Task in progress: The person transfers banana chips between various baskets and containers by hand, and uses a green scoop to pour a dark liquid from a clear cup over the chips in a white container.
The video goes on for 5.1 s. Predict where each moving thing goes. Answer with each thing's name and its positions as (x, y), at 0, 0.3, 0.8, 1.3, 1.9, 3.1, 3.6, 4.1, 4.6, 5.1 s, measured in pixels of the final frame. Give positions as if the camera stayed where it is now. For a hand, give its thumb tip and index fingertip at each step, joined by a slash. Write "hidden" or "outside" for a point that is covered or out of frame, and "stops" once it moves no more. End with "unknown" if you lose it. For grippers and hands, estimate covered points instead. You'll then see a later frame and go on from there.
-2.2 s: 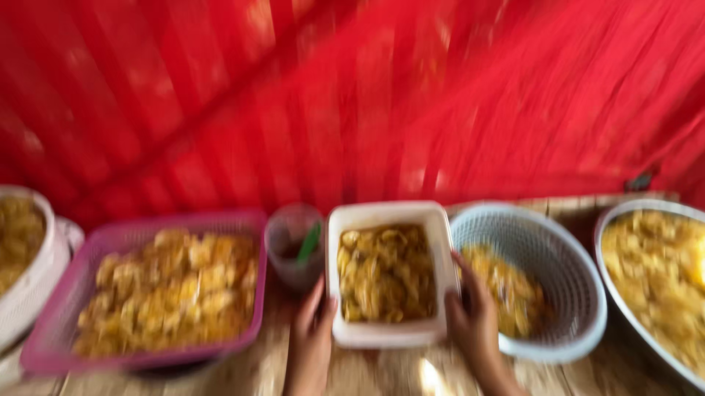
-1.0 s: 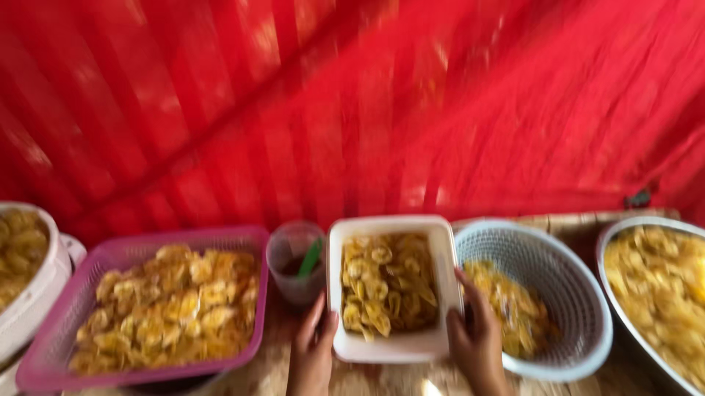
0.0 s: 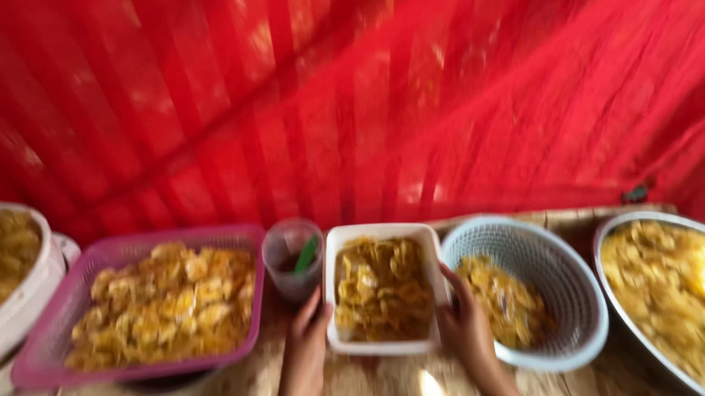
right hand: (446, 300)/(443, 264) (445, 299)/(445, 260) (445, 299)/(445, 262) (449, 307)/(451, 269) (446, 303)/(445, 265) (448, 306)/(448, 268) (448, 302)/(448, 262) (447, 304)/(447, 267) (449, 308)/(452, 268) (452, 310)/(456, 270)

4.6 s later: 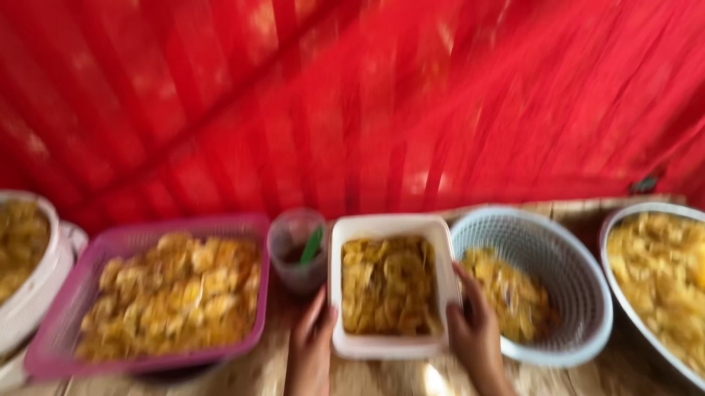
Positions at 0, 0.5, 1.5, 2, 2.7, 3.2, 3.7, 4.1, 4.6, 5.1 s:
right hand: (452, 313)/(456, 273) (455, 316)/(459, 276) (452, 309)/(450, 270) (453, 307)/(452, 269) (452, 289)/(450, 249) (455, 301)/(452, 261) (458, 304)/(458, 263) (454, 307)/(452, 268) (453, 285)/(451, 248) (454, 291)/(457, 254)

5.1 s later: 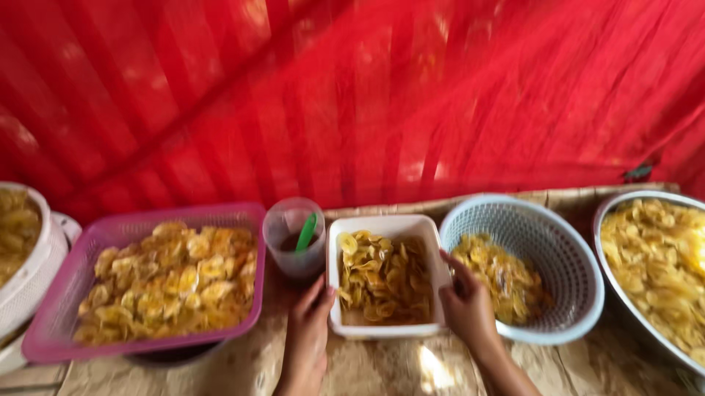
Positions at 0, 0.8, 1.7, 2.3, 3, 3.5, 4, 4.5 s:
white square plastic container of banana chips: (386, 276) (388, 266) (385, 256) (386, 268) (387, 275) (384, 273) (383, 265) (382, 273)
left hand: (332, 301)/(330, 283) (328, 289)/(329, 271) (330, 285)/(328, 265) (332, 284)/(325, 264) (330, 286)/(330, 266) (328, 286)/(326, 268) (326, 286)/(327, 270) (327, 292)/(328, 275)
right hand: (448, 293)/(450, 256) (451, 288)/(453, 249) (446, 278)/(448, 240) (444, 285)/(447, 241) (443, 287)/(444, 246) (444, 284)/(443, 245) (443, 278)/(442, 242) (442, 287)/(443, 250)

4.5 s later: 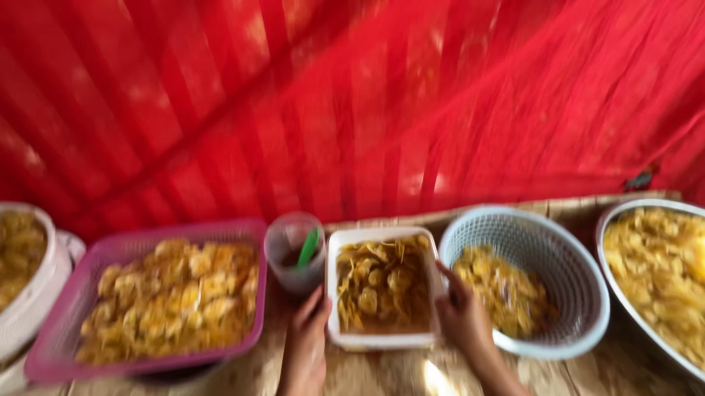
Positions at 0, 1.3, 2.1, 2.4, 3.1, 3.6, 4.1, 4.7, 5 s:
white square plastic container of banana chips: (384, 288) (391, 298) (390, 300) (388, 303) (386, 299) (386, 307) (388, 303) (392, 301) (385, 302)
left hand: (330, 308)/(330, 290) (335, 319)/(332, 299) (332, 322)/(330, 304) (332, 330)/(332, 312) (331, 327)/(330, 308) (332, 327)/(333, 311) (334, 328)/(336, 310) (335, 323)/(332, 302) (330, 322)/(331, 304)
right hand: (446, 302)/(446, 264) (453, 318)/(454, 277) (449, 320)/(449, 279) (451, 321)/(452, 282) (450, 318)/(451, 279) (450, 317)/(447, 280) (453, 318)/(450, 277) (456, 322)/(455, 276) (448, 312)/(445, 273)

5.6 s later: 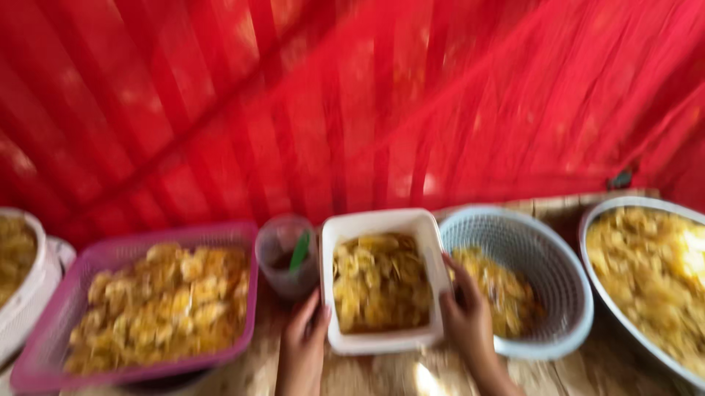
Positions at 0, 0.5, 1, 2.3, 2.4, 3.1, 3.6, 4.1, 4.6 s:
white square plastic container of banana chips: (383, 282) (386, 286) (384, 275) (372, 259) (378, 257) (376, 264) (377, 265) (380, 274) (382, 275)
left hand: (326, 304)/(326, 287) (328, 305)/(324, 286) (326, 295)/(324, 276) (321, 283)/(321, 268) (321, 279)/(320, 263) (320, 288)/(319, 272) (322, 289)/(320, 272) (327, 296)/(323, 278) (329, 298)/(325, 277)
right hand: (443, 301)/(445, 263) (443, 302)/(447, 263) (442, 292)/(444, 252) (435, 273)/(435, 237) (437, 275)/(439, 236) (434, 278)/(434, 240) (437, 277)/(438, 240) (438, 284)/(439, 246) (441, 287)/(439, 248)

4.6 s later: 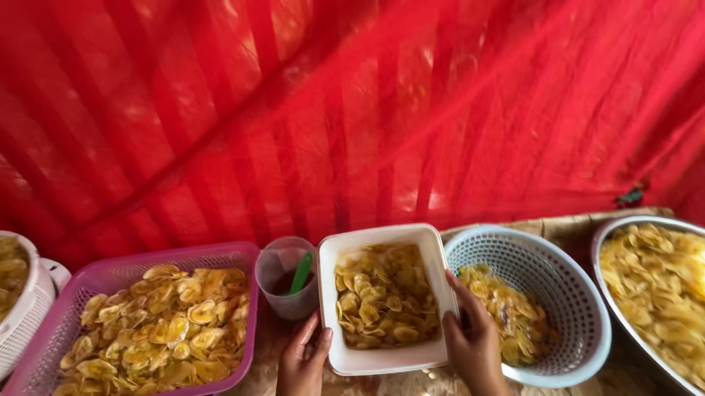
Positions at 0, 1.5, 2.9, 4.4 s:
left hand: (330, 324)/(326, 301) (331, 333)/(327, 313) (328, 338)/(323, 318) (330, 340)/(329, 319)
right hand: (447, 311)/(444, 270) (447, 318)/(447, 282) (445, 324)/(442, 283) (448, 326)/(446, 288)

